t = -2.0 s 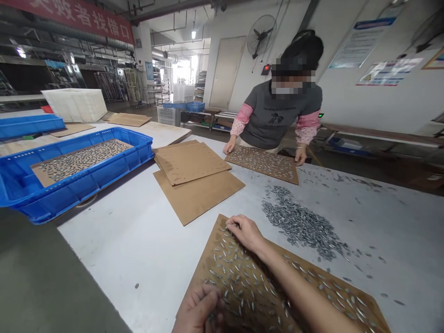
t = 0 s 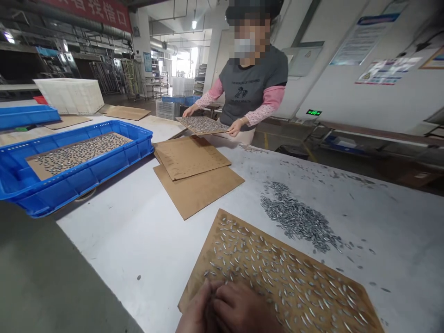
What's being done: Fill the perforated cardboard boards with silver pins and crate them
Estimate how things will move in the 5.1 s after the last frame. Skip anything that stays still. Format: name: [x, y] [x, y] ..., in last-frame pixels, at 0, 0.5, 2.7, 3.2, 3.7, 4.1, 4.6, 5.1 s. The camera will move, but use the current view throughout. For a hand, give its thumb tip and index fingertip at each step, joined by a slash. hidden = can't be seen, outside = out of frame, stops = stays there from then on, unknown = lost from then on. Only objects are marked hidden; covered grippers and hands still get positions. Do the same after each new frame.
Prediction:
left hand: [212, 278]/[229, 290] [212, 285]/[222, 294] [211, 242]/[201, 235] [202, 245]/[198, 243] [199, 246]/[197, 244] [198, 247]/[198, 245] stops
right hand: [220, 304]/[216, 310] [222, 295]/[216, 303] unknown

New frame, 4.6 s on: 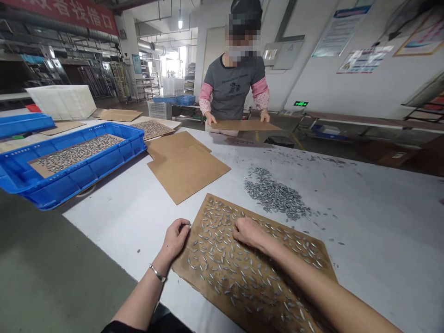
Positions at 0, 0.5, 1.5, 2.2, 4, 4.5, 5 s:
cardboard board covered with silver pins: [251, 259] [251, 259] [251, 259] [251, 259] [253, 238] [148, 160] [109, 168]
left hand: [188, 226]/[190, 225] [188, 226]/[191, 226] [189, 225]/[190, 225] [195, 221]/[189, 225] [173, 209]/[176, 217] [109, 174]/[108, 181] [8, 164]/[21, 175]
right hand: [238, 231]/[239, 238] [237, 230]/[240, 235] [239, 231]/[237, 235] [371, 318]/[368, 325] unknown

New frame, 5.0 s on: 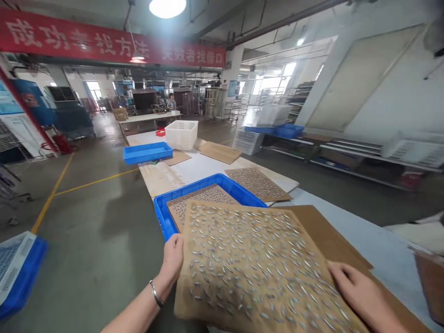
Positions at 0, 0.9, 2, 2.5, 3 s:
cardboard board covered with silver pins: [253, 264] [218, 221] [207, 221] [209, 228] [209, 224]
left hand: [184, 235]/[186, 243] [179, 220]/[176, 222] [174, 225]/[173, 223] unknown
right hand: [329, 261]/[323, 271] [248, 196]/[250, 202] [234, 195]/[233, 199] [236, 199]/[236, 203] [229, 199]/[229, 201]

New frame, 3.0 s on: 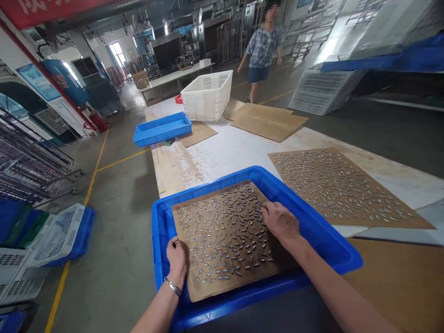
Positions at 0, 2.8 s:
cardboard board covered with silver pins: [228, 234] [236, 222]
right hand: [262, 209]/[262, 210] [403, 240]/[393, 242]

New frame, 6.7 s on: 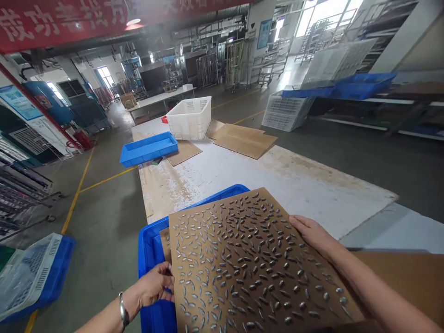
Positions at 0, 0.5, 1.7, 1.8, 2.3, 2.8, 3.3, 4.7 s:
cardboard board covered with silver pins: [246, 268] [228, 257] [218, 261] [220, 264] [224, 262] [225, 262] [224, 259] [227, 258]
left hand: [179, 285]/[174, 275] [177, 301]/[172, 289] [180, 290]/[173, 291] [180, 292]/[173, 292] [178, 299]/[171, 293] [177, 280]/[181, 282] [183, 274]/[188, 275] [213, 331]/outside
right hand: [288, 217]/[291, 222] [260, 211]/[260, 217] [256, 216]/[251, 217] [255, 216]/[251, 217] [256, 219]/[253, 216] [259, 222]/[259, 220] [260, 224]/[262, 221] [253, 306]/[257, 314]

